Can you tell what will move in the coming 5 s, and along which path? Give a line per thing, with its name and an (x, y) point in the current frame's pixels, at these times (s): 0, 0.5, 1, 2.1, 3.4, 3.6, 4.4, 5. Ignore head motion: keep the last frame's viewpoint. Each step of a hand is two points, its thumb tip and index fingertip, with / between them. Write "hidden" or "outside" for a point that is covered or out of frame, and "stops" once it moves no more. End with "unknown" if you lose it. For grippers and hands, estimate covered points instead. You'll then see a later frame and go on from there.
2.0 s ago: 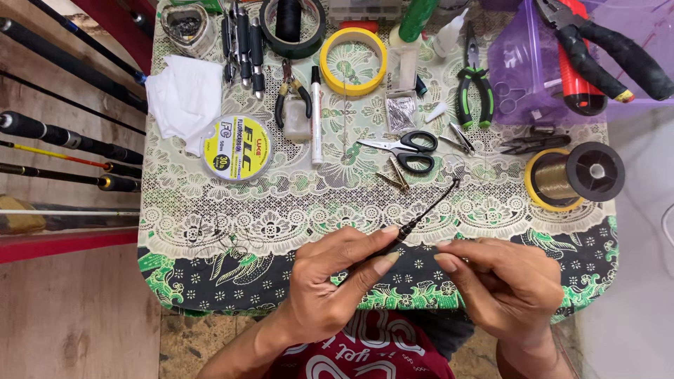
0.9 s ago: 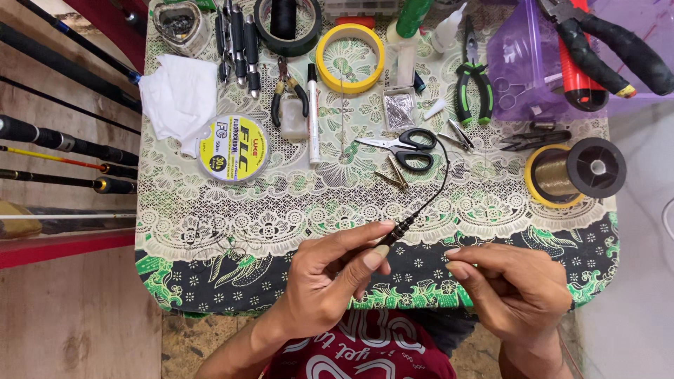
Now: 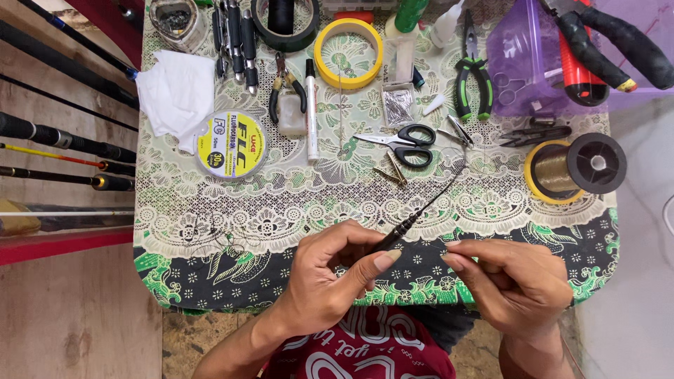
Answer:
black fishing rod tip with cord: (403, 227) (404, 227) (408, 230) (415, 232) (368, 216) (371, 217) (383, 218) (362, 201)
left hand: (387, 259)/(384, 247) (397, 256)/(390, 232) (396, 259)/(389, 245) (400, 259)/(394, 236) (359, 246)/(356, 228) (362, 247)/(360, 227) (370, 247)/(371, 229) (353, 230)/(350, 209)
right hand: (446, 256)/(456, 244) (447, 265)/(457, 255) (445, 258)/(458, 246) (446, 263)/(455, 250) (425, 218)/(410, 200) (422, 214)/(400, 189) (485, 158)/(481, 152) (650, 356)/(634, 345)

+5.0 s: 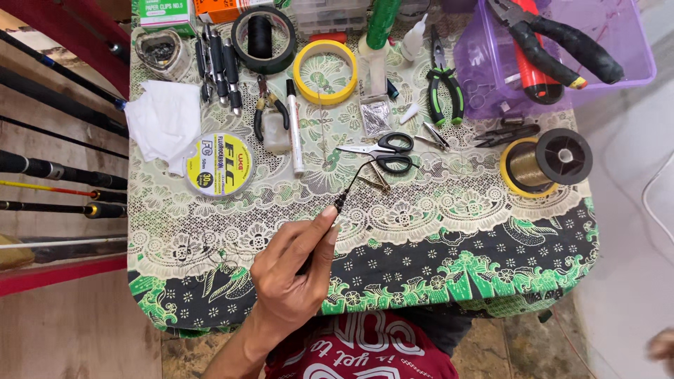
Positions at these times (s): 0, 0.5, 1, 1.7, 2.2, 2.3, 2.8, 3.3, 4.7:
black fishing rod tip with cord: (339, 203) (338, 199) (364, 216) (392, 206) (394, 207) (395, 208) (394, 211) (388, 216) (394, 225)
left hand: (333, 232)/(327, 211) (330, 232)/(326, 212) (353, 246)/(348, 226) (376, 240)/(379, 216) (381, 237)/(383, 216) (382, 239)/(384, 216) (382, 244)/(380, 219) (374, 251)/(374, 215) (394, 258)/(378, 240)
right hand: (647, 341)/(630, 331) (636, 328)/(648, 328) (424, 264)/(392, 212) (417, 217)/(407, 215) (431, 214)/(424, 212) (431, 223)/(433, 199) (444, 230)/(460, 185) (456, 228)/(470, 188) (444, 237)/(459, 198)

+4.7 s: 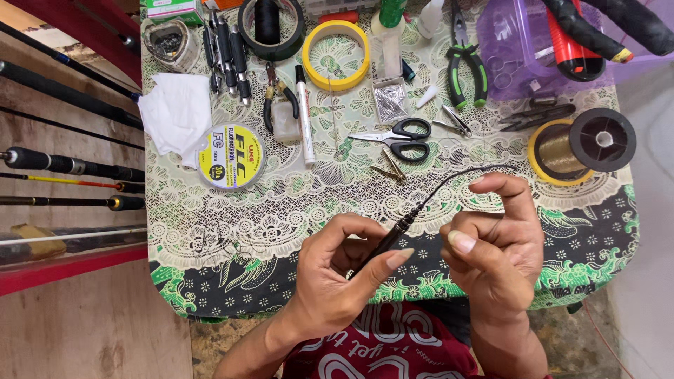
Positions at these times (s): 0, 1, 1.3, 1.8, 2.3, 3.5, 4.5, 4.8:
black fishing rod tip with cord: (404, 223) (408, 223) (413, 225) (416, 227) (413, 228) (388, 210) (395, 214) (394, 213)
gold and silver nail clipper: (391, 166) (391, 166) (391, 166) (391, 166) (391, 166) hidden (445, 229) (443, 231)
left hand: (404, 258)/(388, 238) (395, 253)/(392, 243) (404, 256)/(404, 232) (407, 254)/(408, 239) (434, 248)/(431, 232) (405, 225)/(404, 220) (400, 223)/(403, 211) (401, 222)/(402, 210)
right hand: (459, 235)/(478, 193) (471, 235)/(489, 195) (470, 234)/(489, 195) (467, 234)/(485, 193) (458, 232)/(470, 190) (418, 221)/(424, 219) (437, 255)/(478, 226) (434, 258)/(476, 232)

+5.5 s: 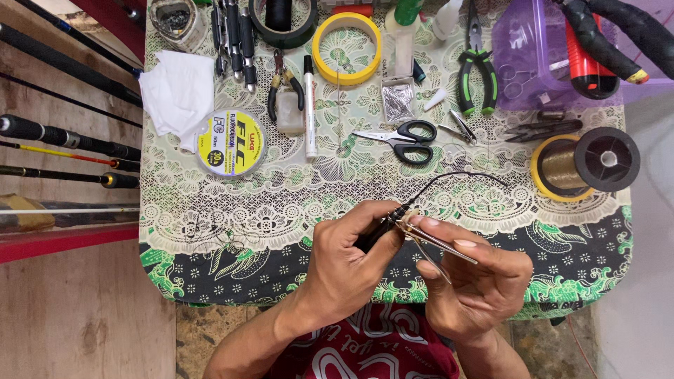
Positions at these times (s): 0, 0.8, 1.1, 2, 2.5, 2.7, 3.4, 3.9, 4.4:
black fishing rod tip with cord: (394, 217) (371, 209) (339, 200) (393, 226) (393, 230) (393, 231) (396, 228) (405, 228) (405, 227)
gold and silver nail clipper: (435, 243) (535, 210) (470, 215) (460, 214) stops
left hand: (398, 227)/(403, 215) (388, 220)/(389, 216) (358, 211)/(361, 205) (410, 246)/(409, 237) (402, 266)/(379, 243) (396, 264)/(368, 247) (386, 260)/(385, 225) (383, 252)/(402, 226) (401, 265)/(387, 243)
right hand: (424, 270)/(468, 253) (528, 216)/(565, 192) (458, 220)/(477, 193) (456, 260)/(449, 259) (495, 277)/(492, 279) (500, 276)/(498, 278) (505, 266)/(502, 268) (502, 264)/(499, 268) (492, 269)/(489, 270)

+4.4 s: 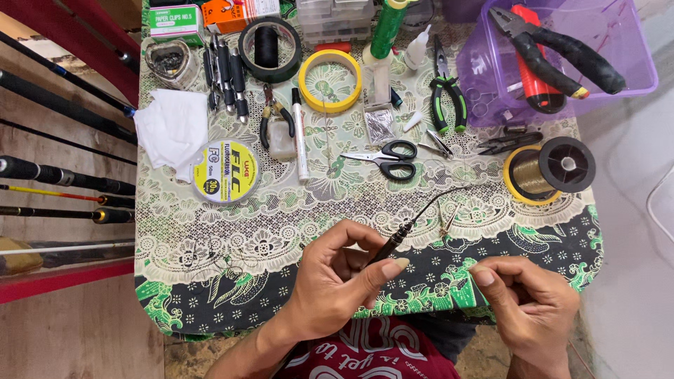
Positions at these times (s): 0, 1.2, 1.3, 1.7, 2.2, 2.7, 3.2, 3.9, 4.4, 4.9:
black fishing rod tip with cord: (399, 235) (405, 238) (407, 239) (412, 240) (412, 242) (415, 242) (421, 243) (408, 239) stops
left hand: (399, 269)/(384, 251) (398, 268)/(395, 241) (397, 267)/(396, 240) (406, 273)/(403, 238) (400, 269)/(407, 242) (409, 276)/(411, 240) (410, 270)/(410, 247) (403, 265)/(391, 234) (403, 264)/(402, 243) (399, 268)/(400, 241)
right hand: (480, 269)/(477, 271) (483, 270)/(482, 271) (483, 269)/(481, 270) (480, 269)/(478, 269) (477, 268)/(475, 267) (473, 268)/(472, 267) (471, 270)/(471, 271) (475, 285)/(474, 290) (469, 276)/(469, 279) (474, 275)/(472, 279)

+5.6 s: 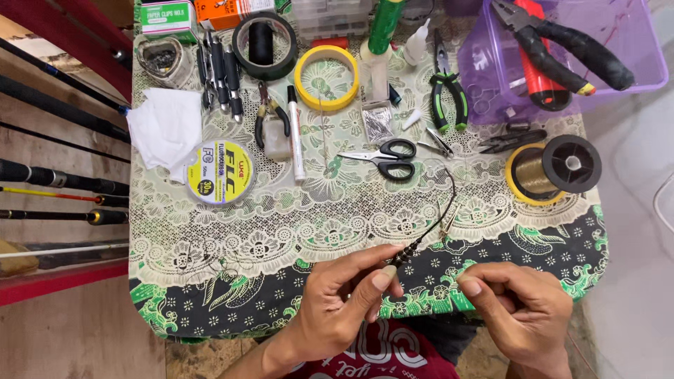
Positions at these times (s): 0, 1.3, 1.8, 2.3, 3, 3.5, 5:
black fishing rod tip with cord: (405, 254) (415, 262) (418, 263) (418, 263) (418, 270) (413, 274) (406, 273)
left hand: (384, 279)/(400, 248) (404, 292)/(399, 264) (403, 289)/(403, 264) (398, 289)/(407, 259) (406, 297)/(410, 264) (395, 299)/(409, 266) (402, 302)/(389, 276)
right hand: (466, 280)/(464, 284) (455, 284)/(454, 288) (451, 285)/(452, 290) (449, 283)/(449, 289) (454, 286)/(453, 292) (452, 291)/(452, 296) (456, 313)/(455, 318)

